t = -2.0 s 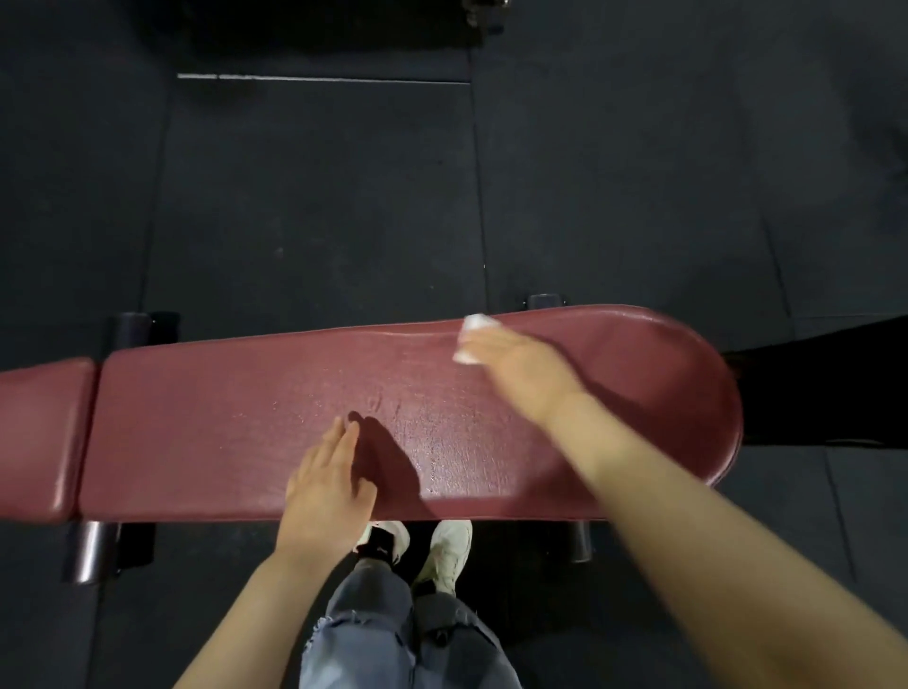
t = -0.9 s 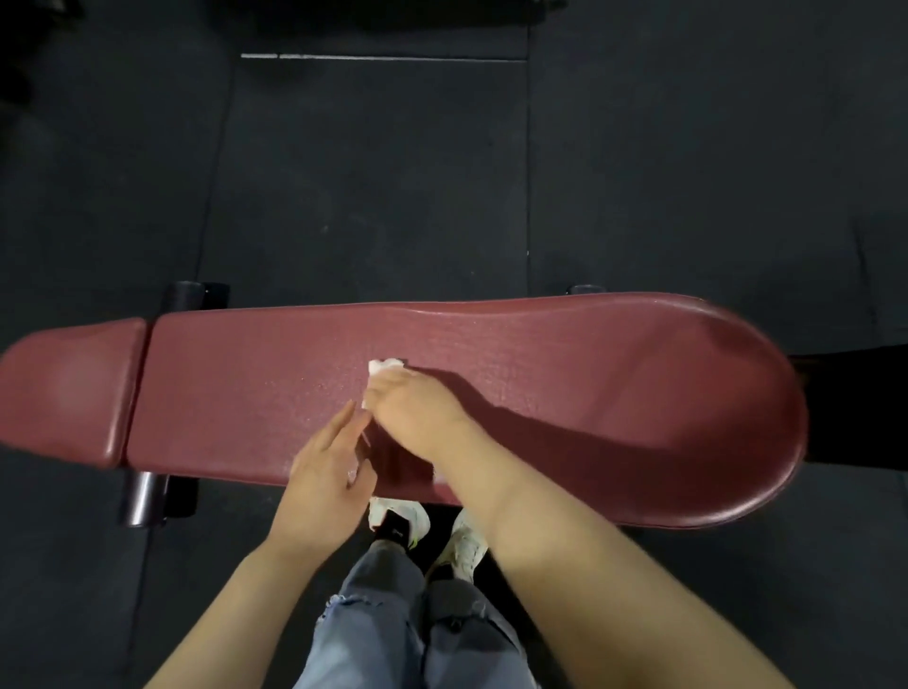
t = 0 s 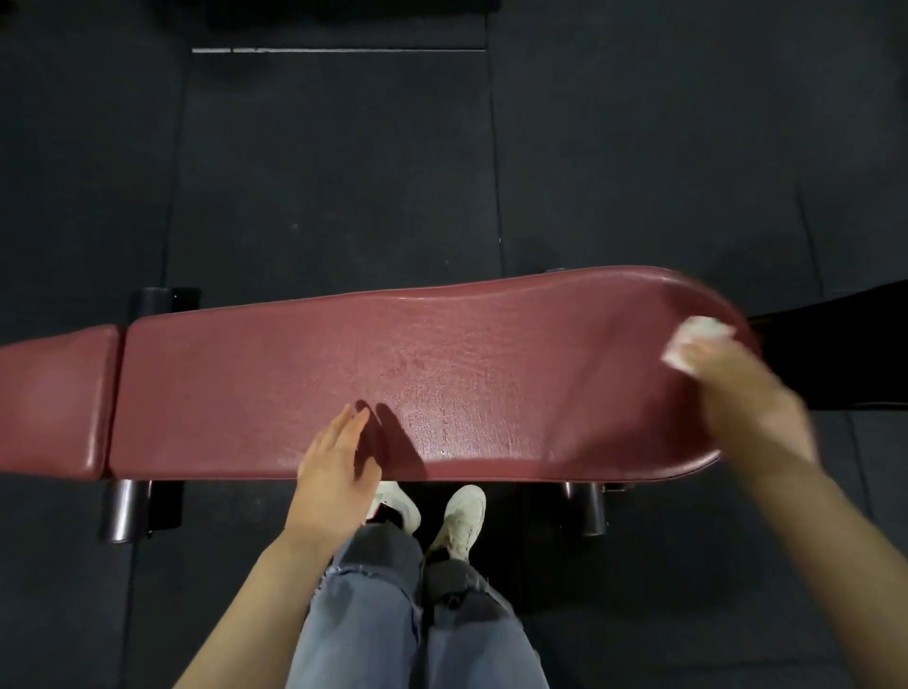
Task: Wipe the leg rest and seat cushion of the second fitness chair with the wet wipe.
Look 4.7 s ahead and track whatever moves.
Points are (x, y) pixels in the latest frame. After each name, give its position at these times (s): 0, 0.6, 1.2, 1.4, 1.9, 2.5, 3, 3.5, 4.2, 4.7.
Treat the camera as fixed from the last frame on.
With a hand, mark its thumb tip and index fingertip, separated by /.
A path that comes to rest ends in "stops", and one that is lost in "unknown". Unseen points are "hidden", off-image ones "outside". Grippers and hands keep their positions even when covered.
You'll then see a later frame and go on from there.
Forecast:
white wet wipe: (695, 342) (423, 395) (381, 415) (565, 393) (400, 458) (410, 454) (685, 453) (460, 470) (633, 444) (419, 456)
left hand: (370, 459)/(367, 409) (335, 494)/(334, 439) (318, 503)/(321, 446) (328, 518)/(333, 460) (335, 534)/(334, 469) (363, 554)/(357, 491) (379, 562)/(371, 502) (361, 558)/(349, 497) (404, 530)/(395, 471) (366, 526)/(354, 469)
right hand: (659, 378)/(637, 363) (423, 423)/(403, 401) (395, 454)/(370, 432) (544, 427)/(544, 395) (411, 489)/(390, 467) (406, 511)/(395, 495) (668, 488)/(647, 457) (487, 502)/(462, 492) (619, 473)/(601, 451) (472, 480)/(432, 486)

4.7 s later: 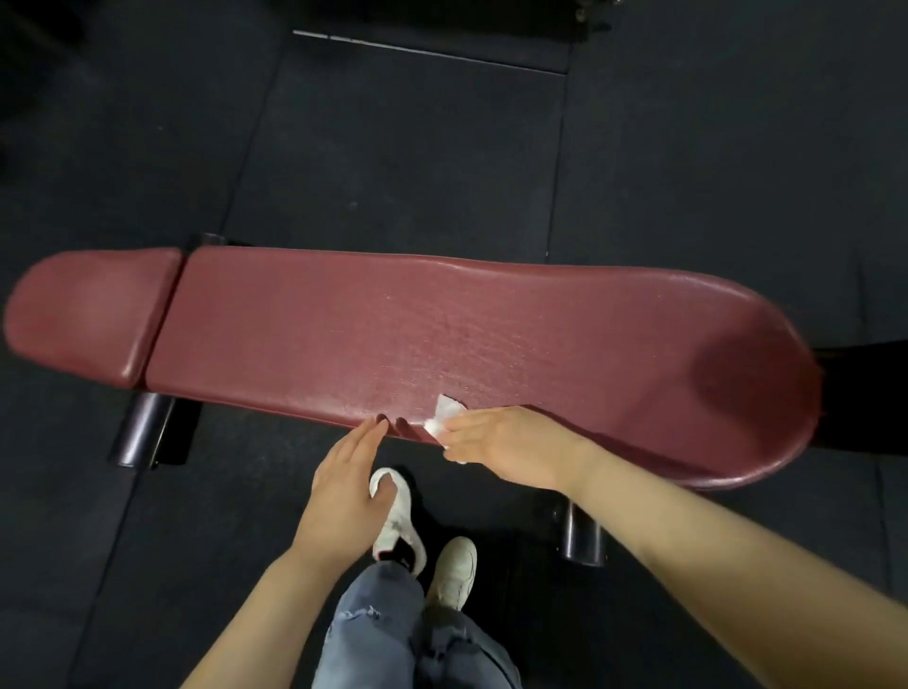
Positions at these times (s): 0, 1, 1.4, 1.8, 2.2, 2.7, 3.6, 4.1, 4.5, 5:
white wet wipe: (445, 419) (468, 251) (462, 428) (499, 382) (535, 338) (592, 281) (664, 286) (671, 398) (723, 422) (789, 348)
left hand: (383, 472)/(383, 415) (373, 424)/(380, 371) (407, 424)/(404, 368) (440, 426)/(432, 370) (466, 420)/(456, 364) (495, 411)/(485, 356) (553, 397)/(551, 339) (571, 401)/(576, 343) (576, 406)/(584, 347) (592, 413)/(600, 352)
right hand: (493, 454)/(453, 451) (471, 272)/(458, 275) (475, 438)/(468, 445) unknown

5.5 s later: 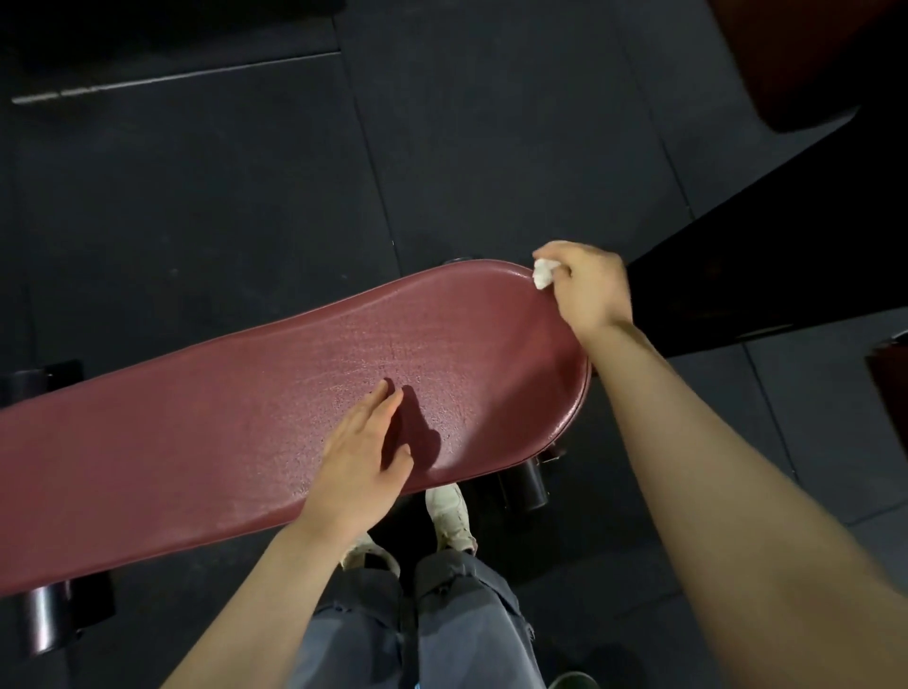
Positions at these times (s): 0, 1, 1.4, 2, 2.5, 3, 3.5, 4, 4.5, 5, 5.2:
white wet wipe: (546, 271) (486, 489) outside outside outside outside (44, 422) (164, 358) outside (37, 401) outside
left hand: (407, 441)/(397, 381) (392, 535)/(379, 455) outside unknown
right hand: (561, 274)/(535, 276) (501, 485)/(482, 472) outside outside outside outside (33, 419)/(56, 411) (161, 373)/(175, 351) outside (20, 428)/(44, 413) outside

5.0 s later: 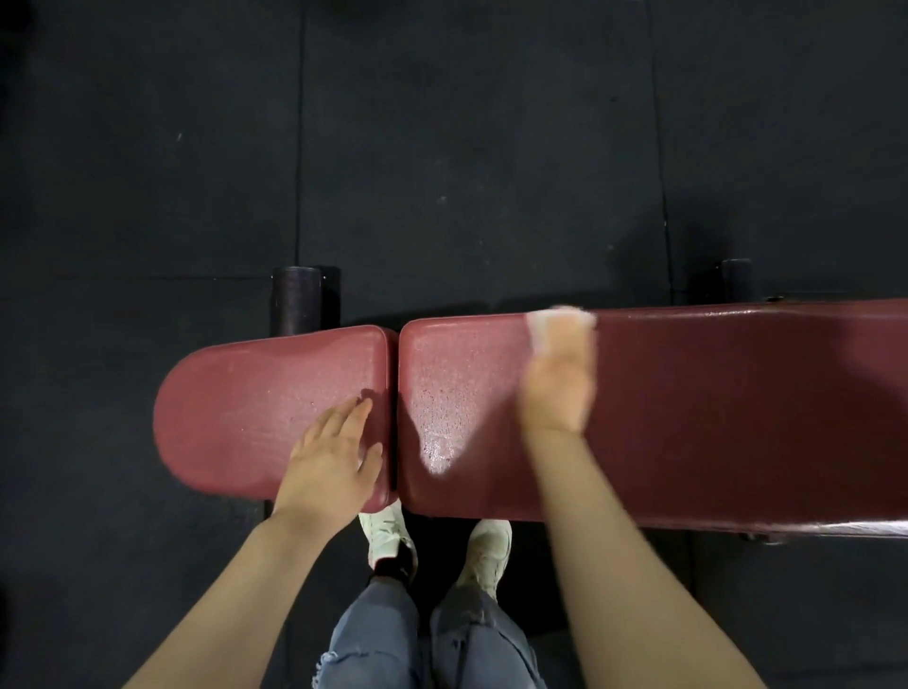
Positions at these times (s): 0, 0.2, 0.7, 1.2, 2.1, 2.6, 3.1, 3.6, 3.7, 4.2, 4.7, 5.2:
white wet wipe: (559, 327) (407, 387) (517, 366) (779, 419) (430, 461) (631, 445) (810, 494) (727, 477) (825, 520) (546, 499) (607, 482) (442, 508)
left hand: (376, 438)/(364, 394) (367, 450)/(346, 406) (392, 479)/(378, 432) (407, 505)/(393, 454) (408, 539)/(394, 481) (404, 571)/(391, 509) (401, 571)/(392, 509) (408, 588)/(401, 525) (413, 593)/(403, 529) (393, 581)/(383, 518) (419, 570)/(407, 509) (412, 564)/(397, 500)
right hand: (545, 353)/(544, 340) (434, 404)/(404, 398) (515, 395)/(501, 385) (770, 458)/(761, 422) (453, 504)/(419, 486) (628, 481)/(618, 444) (816, 541)/(803, 496) (734, 514)/(706, 493) (831, 557)/(823, 515) (582, 535)/(542, 509) (610, 532)/(592, 487) (479, 535)/(431, 518)

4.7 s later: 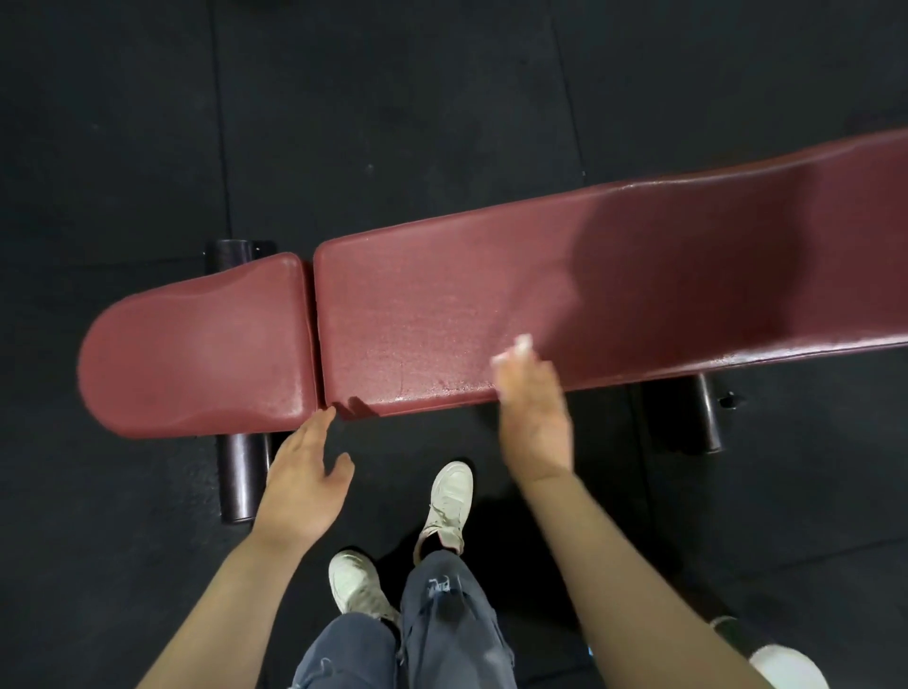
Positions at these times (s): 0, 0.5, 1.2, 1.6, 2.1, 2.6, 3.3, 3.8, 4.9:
white wet wipe: (514, 355) (363, 398) (320, 344) (353, 254) (378, 271) (405, 368) (459, 274) (508, 263) (610, 312)
left hand: (342, 451)/(328, 401) (334, 444)/(318, 393) (326, 417)/(313, 374) (325, 415)/(316, 371) (346, 394)/(333, 345) (359, 381)/(356, 326) (396, 369)/(405, 312) (429, 359)/(442, 300) (472, 363)/(484, 309)
right hand: (522, 401)/(501, 362) (400, 418)/(353, 407) (357, 356)/(329, 362) (391, 272)/(354, 262) (408, 287)/(382, 288) (439, 379)/(402, 374) (482, 282)/(455, 280) (539, 276)/(518, 268) (636, 358)/(611, 316)

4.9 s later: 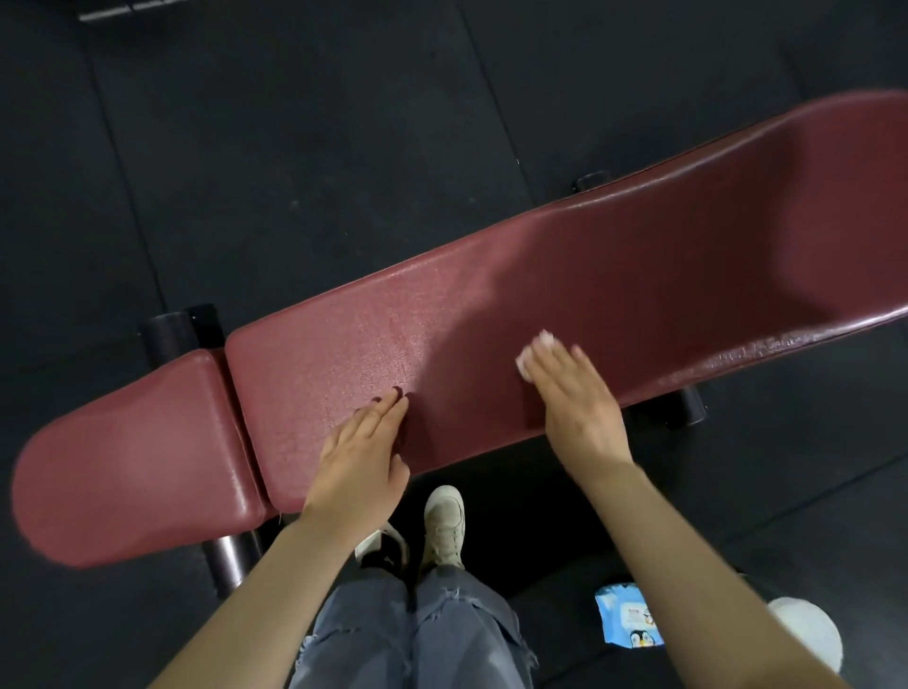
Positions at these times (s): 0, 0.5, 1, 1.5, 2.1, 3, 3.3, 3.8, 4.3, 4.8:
white wet wipe: (535, 355) (540, 336) (575, 496) outside hidden outside outside outside (115, 388) (38, 442)
left hand: (398, 446)/(401, 384) (407, 467)/(409, 401) (397, 544)/(393, 446) outside unknown
right hand: (570, 398)/(536, 361) (571, 393)/(532, 344) (612, 499)/(558, 482) outside unknown

